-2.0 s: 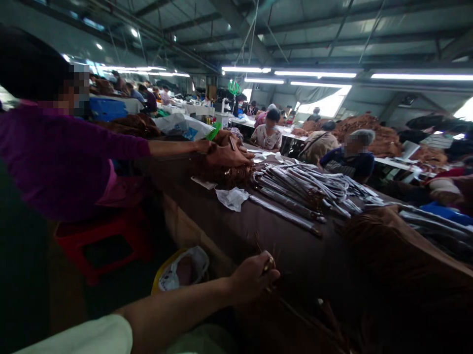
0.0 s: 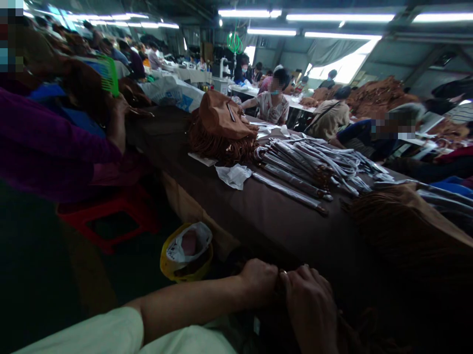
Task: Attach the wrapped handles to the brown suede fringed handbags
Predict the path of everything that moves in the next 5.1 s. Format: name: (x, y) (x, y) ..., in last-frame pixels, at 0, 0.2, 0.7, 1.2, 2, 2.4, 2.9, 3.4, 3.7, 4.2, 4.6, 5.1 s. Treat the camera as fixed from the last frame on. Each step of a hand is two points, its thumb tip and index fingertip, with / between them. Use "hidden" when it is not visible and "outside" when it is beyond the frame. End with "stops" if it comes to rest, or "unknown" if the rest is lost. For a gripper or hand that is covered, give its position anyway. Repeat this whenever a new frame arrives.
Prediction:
brown suede fringed handbag: (275, 317) (273, 318) (272, 321) (275, 325) (273, 321) (270, 320) (271, 322) (270, 325) (269, 329) (270, 329) (272, 332) (274, 338)
left hand: (281, 294)/(273, 284) (277, 292)/(271, 283) (279, 295)/(272, 285) (277, 297)/(273, 281) (280, 295)/(273, 283) (282, 296)/(274, 279) (279, 301)/(274, 281) (279, 308)/(270, 285) (278, 308)/(269, 288) (276, 307)/(268, 288) (280, 310)/(269, 289) (274, 312)/(270, 292)
right hand: (285, 276)/(283, 285) (285, 278)/(281, 285) (281, 272)/(283, 288) (286, 273)/(289, 289) (281, 277)/(280, 264) (282, 276)/(282, 280) (283, 280)/(281, 269) (283, 281)/(275, 274) (282, 276)/(273, 274) (284, 276)/(273, 279) (285, 292)/(276, 281) (286, 299)/(277, 286)

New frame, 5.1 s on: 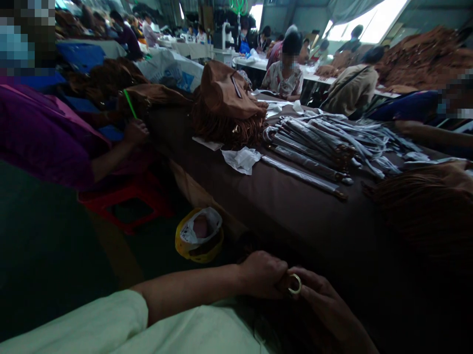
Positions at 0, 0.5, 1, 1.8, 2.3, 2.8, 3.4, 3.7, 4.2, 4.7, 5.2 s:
brown suede fringed handbag: (287, 321) (287, 324) (284, 315) (282, 312) (273, 299) (273, 304) (274, 306) (260, 272) (264, 285) (268, 289) (271, 296)
left hand: (286, 296)/(281, 276) (283, 297)/(280, 282) (287, 292)/(279, 276) (283, 289)/(278, 276) (291, 276)/(285, 254) (285, 288)/(284, 268) (292, 294)/(289, 263) (290, 281)/(288, 264) (288, 268)/(281, 256) (286, 273)/(278, 259) (289, 284)/(281, 266)
right hand: (299, 287)/(290, 272) (296, 278)/(288, 280) (292, 275)/(285, 262) (291, 262)/(286, 275) (287, 261)/(288, 258) (295, 266)/(294, 278) (293, 267)/(292, 280) (290, 257)/(290, 272) (284, 249)/(286, 262) (283, 254)/(283, 265) (286, 261)/(286, 271)

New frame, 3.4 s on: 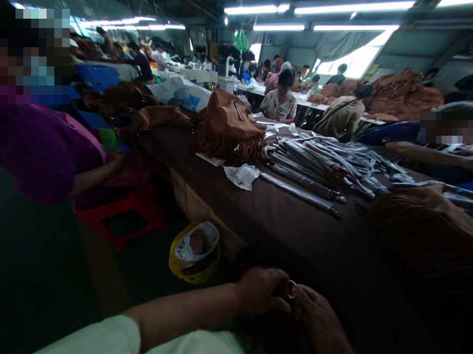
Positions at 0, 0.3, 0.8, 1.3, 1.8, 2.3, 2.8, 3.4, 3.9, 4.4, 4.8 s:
brown suede fringed handbag: (273, 329) (260, 290) (264, 305) (267, 310) (270, 318) (263, 309) (249, 270) (247, 263) (284, 304) (287, 313) (288, 313)
white-wrapped bag handle: (299, 194) (299, 194) (299, 194) (299, 194) (299, 194) (299, 194) (301, 195) (312, 205) (341, 267) (344, 269) (347, 275)
left hand: (293, 315)/(289, 281) (290, 301)/(287, 282) (287, 287)/(280, 274) (286, 292)/(278, 277) (288, 305)/(280, 285) (288, 306)/(283, 285) (281, 292)/(280, 282) (279, 280)/(278, 276) (271, 280)/(274, 269) (272, 276)/(272, 275) (272, 277)/(272, 274)
right hand: (292, 285)/(292, 300) (289, 274)/(289, 291) (283, 266)/(285, 280) (282, 271)/(282, 283) (286, 279)/(286, 290) (285, 284)/(288, 303) (277, 183)/(276, 184) (274, 195)/(277, 197) (291, 262)/(293, 270) (301, 270)/(297, 269) (281, 263)/(286, 272)

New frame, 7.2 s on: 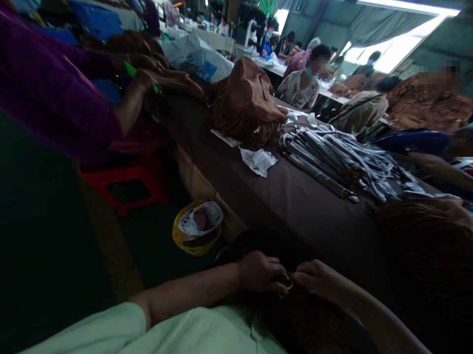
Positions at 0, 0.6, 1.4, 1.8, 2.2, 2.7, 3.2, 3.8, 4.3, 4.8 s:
brown suede fringed handbag: (302, 319) (302, 318) (288, 314) (291, 317) (281, 318) (291, 320) (303, 322) (298, 319) (305, 320) (308, 330)
white-wrapped bag handle: hidden (341, 314) (338, 323) (336, 329) (350, 334) (329, 308) (310, 275) (328, 242) (324, 251) (339, 264)
left hand: (288, 297)/(284, 277) (287, 292)/(278, 283) (287, 280)/(277, 276) stops
right hand: (293, 275)/(307, 287) (287, 275)/(300, 292) (288, 272)/(293, 287) (293, 274)/(294, 292) (289, 280)/(290, 293) (274, 252)/(281, 239) (344, 325)/(337, 309) (344, 321)/(346, 311) (347, 338)/(354, 318) (328, 342)/(337, 310)

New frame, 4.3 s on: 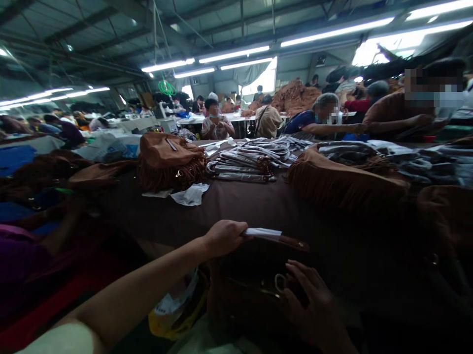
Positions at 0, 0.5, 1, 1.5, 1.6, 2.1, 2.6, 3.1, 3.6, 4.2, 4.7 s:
brown suede fringed handbag: (255, 300) (258, 307) (287, 310) (282, 305) (282, 305) (276, 304) (268, 295) (265, 296) stops
white-wrapped bag handle: (242, 232) (255, 234) (266, 237) (252, 231) (251, 231) (241, 233) (238, 231) (235, 232) (236, 236) stops
left hand: (251, 237)/(243, 237) (260, 239)/(251, 238) (268, 241)/(260, 240) (312, 260)/(308, 244) (317, 266)/(311, 258) (333, 259)/(309, 253) (313, 263)/(305, 265) (310, 255)/(297, 257) (310, 254)/(297, 257) (305, 264)/(296, 260) (308, 250)/(294, 256)
right hand: (289, 288)/(285, 267) (280, 304)/(272, 271) (334, 288)/(327, 267) (314, 279)/(316, 254) (314, 281)/(316, 256) (306, 275)/(311, 268) (298, 267)/(299, 254) (297, 267)/(296, 256) (297, 263)/(294, 253) (298, 266)/(298, 251) (293, 265)/(296, 253)

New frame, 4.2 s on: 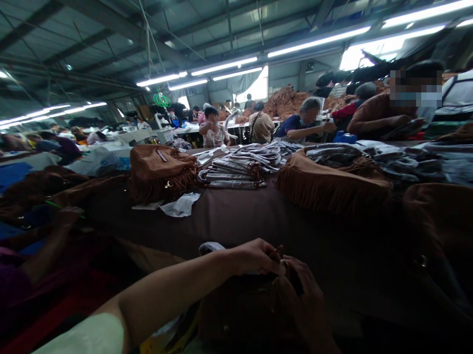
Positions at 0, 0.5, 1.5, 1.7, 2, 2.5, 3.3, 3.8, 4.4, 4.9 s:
left hand: (287, 275)/(281, 270) (290, 259)/(278, 266) (289, 261)/(282, 269) (289, 258)/(279, 266) (291, 257)/(279, 265) (287, 269)/(281, 267) (288, 265)/(280, 269) (288, 263)/(276, 267) (282, 269)/(279, 275) (285, 254)/(278, 259)

